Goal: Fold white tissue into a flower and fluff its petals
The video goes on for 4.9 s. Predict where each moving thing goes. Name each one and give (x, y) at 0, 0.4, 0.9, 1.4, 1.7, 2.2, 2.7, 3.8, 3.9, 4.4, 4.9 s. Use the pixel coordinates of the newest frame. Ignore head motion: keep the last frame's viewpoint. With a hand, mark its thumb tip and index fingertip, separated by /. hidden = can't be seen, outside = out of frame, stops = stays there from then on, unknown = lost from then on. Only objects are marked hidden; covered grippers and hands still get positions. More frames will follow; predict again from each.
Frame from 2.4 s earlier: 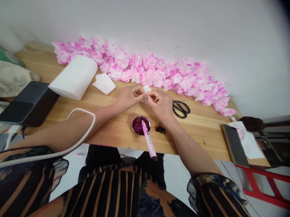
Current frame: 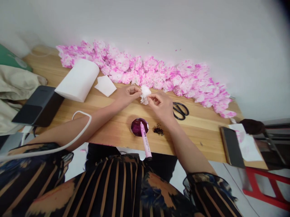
left hand: (142, 93)/(140, 94) (142, 93)/(140, 94) (143, 98)/(144, 87) (140, 96)/(141, 87) (140, 95)/(140, 90) (144, 98)/(145, 99) (144, 98)/(143, 100) (142, 94)/(141, 98) (142, 94)/(141, 97) (142, 94)/(144, 95) (142, 92)/(142, 92)
right hand: (148, 98)/(147, 100) (147, 100)/(147, 99) (148, 99)/(147, 100) (152, 95)/(150, 94) (150, 97)/(148, 97) (148, 99)/(146, 100) (146, 99)/(144, 100) (145, 99)/(149, 107) (145, 98)/(151, 107) (149, 96)/(146, 97) (146, 99)/(145, 99)

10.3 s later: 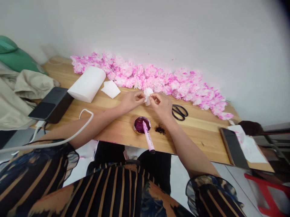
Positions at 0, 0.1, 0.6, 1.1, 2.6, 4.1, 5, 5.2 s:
white tissue flower: (148, 96) (147, 96) (147, 95) (148, 96) (149, 94) (154, 98) (149, 100) (149, 100)
left hand: (145, 99)/(144, 101) (144, 98)/(144, 100) (144, 96)/(143, 98) (147, 98)/(145, 100) (143, 93)/(142, 92) (149, 98)/(147, 100) (149, 103)/(146, 104) (149, 104)/(147, 102)
right hand: (150, 98)/(149, 99) (150, 97)/(149, 99) (151, 97)/(149, 99) (150, 98)/(149, 101) (158, 92)/(154, 91) (153, 98)/(153, 90) (150, 98)/(151, 91) (150, 100)/(149, 92)

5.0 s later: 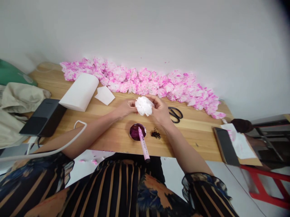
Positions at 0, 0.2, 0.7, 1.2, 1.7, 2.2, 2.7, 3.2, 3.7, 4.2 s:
white tissue flower: (144, 106) (144, 106) (139, 98) (139, 98) (138, 98) (139, 99) (140, 100) (141, 103) stops
left hand: (144, 109)/(141, 109) (144, 110)/(142, 107) (140, 100)/(139, 100) (141, 102)/(140, 102) (143, 103)/(141, 101) (141, 104)/(140, 101) (142, 105)/(140, 101) (142, 106)/(139, 106) (143, 107)/(141, 104) (142, 106)/(141, 100)

